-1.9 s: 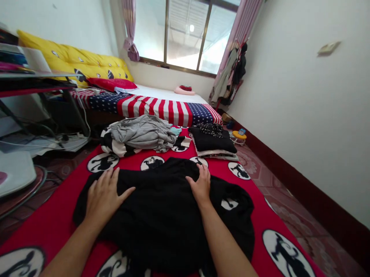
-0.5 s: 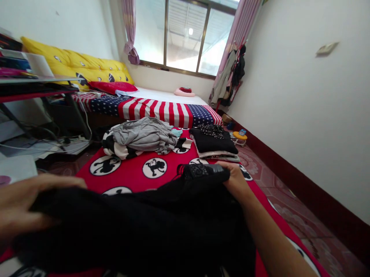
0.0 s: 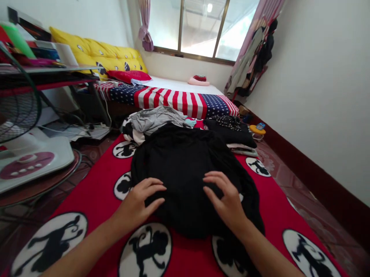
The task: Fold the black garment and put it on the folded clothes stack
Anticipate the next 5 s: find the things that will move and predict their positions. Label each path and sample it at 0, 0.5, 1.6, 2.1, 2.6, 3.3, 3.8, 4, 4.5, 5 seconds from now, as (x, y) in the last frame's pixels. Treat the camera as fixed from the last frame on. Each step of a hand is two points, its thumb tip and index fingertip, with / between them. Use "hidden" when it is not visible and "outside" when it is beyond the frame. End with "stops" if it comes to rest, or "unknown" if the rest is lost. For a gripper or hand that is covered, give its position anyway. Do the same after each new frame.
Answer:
black long-sleeved garment: (186, 175) (192, 170) (199, 162) (200, 163) (206, 169) (203, 170) (185, 206) (186, 211) (184, 203) (181, 202)
left hand: (161, 193)/(165, 186) (153, 212)/(157, 186) (163, 184)/(174, 174) unknown
right hand: (209, 185)/(205, 179) (206, 218)/(193, 211) (236, 217)/(223, 207) (258, 214)/(243, 202) (222, 214)/(215, 204) (262, 214)/(262, 210) (258, 242)/(246, 232) (265, 261)/(257, 252) (216, 176)/(218, 176) (245, 189)/(248, 195)

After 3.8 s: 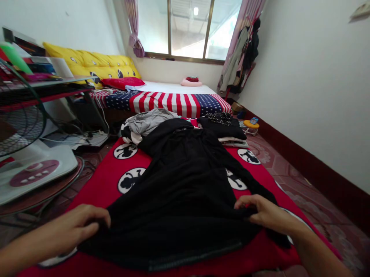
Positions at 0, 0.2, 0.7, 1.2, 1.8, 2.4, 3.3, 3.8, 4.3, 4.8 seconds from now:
black long-sleeved garment: (182, 192) (183, 197) (183, 193) (180, 194) (181, 189) (180, 184) (179, 177) (183, 185) (185, 189) (184, 192)
left hand: (100, 224)/(107, 225) (100, 251)/(107, 250) (157, 161)/(152, 159) unknown
right hand: (246, 216)/(236, 210) (252, 230)/(245, 224) (210, 167)/(212, 167) (237, 176)/(240, 181) (201, 155)/(203, 150) (200, 152)/(204, 141) (234, 207)/(225, 197) (275, 220)/(257, 219) (245, 209)/(239, 199) (204, 162)/(205, 152)

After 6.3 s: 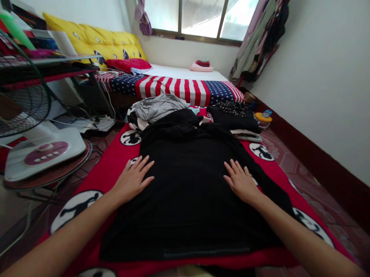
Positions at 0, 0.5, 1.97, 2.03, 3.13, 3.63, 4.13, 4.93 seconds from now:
black long-sleeved garment: (188, 181) (191, 181) (189, 159) (189, 159) (198, 172) (196, 167) (192, 182) (198, 192)
left hand: (154, 176)/(155, 162) (156, 162)/(154, 150) (174, 152)/(177, 145) (171, 150)/(175, 143) (181, 157)/(182, 155) (169, 147)/(167, 140) (159, 162)/(154, 152) (153, 207)/(155, 192)

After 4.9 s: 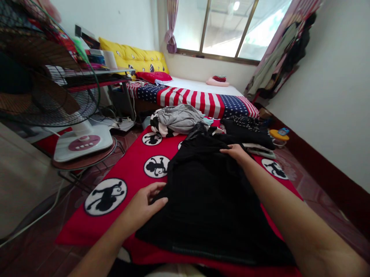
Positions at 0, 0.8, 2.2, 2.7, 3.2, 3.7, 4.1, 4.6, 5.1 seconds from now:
black long-sleeved garment: (208, 196) (214, 187) (219, 184) (214, 175) (219, 176) (221, 191) (221, 180) (221, 174) (217, 181)
left hand: (169, 199)/(170, 188) (200, 173)/(206, 165) (208, 179)/(206, 164) (203, 139)/(205, 132) (201, 140)/(203, 135) (208, 163)/(208, 155) (198, 149)/(192, 144) (208, 132)/(206, 123) (202, 133)/(198, 128)
right hand: (218, 153)/(220, 153) (214, 135)/(213, 129) (224, 157)/(228, 148) (241, 163)/(243, 163) (258, 163)/(255, 167) (251, 141)/(250, 141) (199, 223)/(190, 196) (214, 202)/(199, 182) unknown

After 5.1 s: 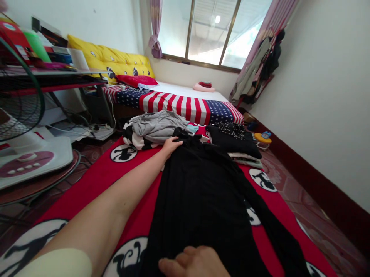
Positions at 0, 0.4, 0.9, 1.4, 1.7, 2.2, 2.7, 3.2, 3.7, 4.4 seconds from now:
black long-sleeved garment: (202, 200) (210, 194) (214, 203) (206, 217) (209, 213) (203, 218) (192, 225) (195, 217) (189, 213) (186, 209)
left hand: (184, 143)/(180, 137) (187, 137)/(183, 126) (191, 168)/(194, 158) (193, 206)/(195, 184) (196, 231)/(199, 201) (187, 208)/(187, 184) (133, 174)/(124, 163) (178, 172)/(172, 160) unknown

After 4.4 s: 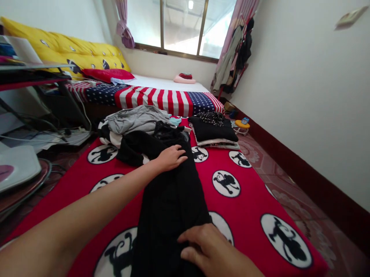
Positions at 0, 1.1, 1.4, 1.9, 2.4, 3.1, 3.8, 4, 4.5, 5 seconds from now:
black long-sleeved garment: (172, 196) (174, 204) (176, 205) (175, 200) (172, 201) (170, 197) (171, 211) (172, 217) (171, 214) (169, 213)
left hand: (186, 156)/(186, 152) (177, 188)/(190, 183) (173, 179)/(179, 183) (156, 187)/(150, 177) (150, 214)/(152, 206) (133, 209)/(132, 211) (184, 185)/(184, 174) (189, 188)/(185, 173) (186, 184)/(188, 177) (176, 177)/(181, 173)
right hand: (185, 257)/(178, 242) (214, 266)/(206, 244) (226, 256)/(225, 259) outside/(162, 244) (191, 230)/(193, 216) outside/(155, 263) outside/(208, 256) (226, 267)/(216, 263) (234, 248)/(225, 230) outside/(213, 274)

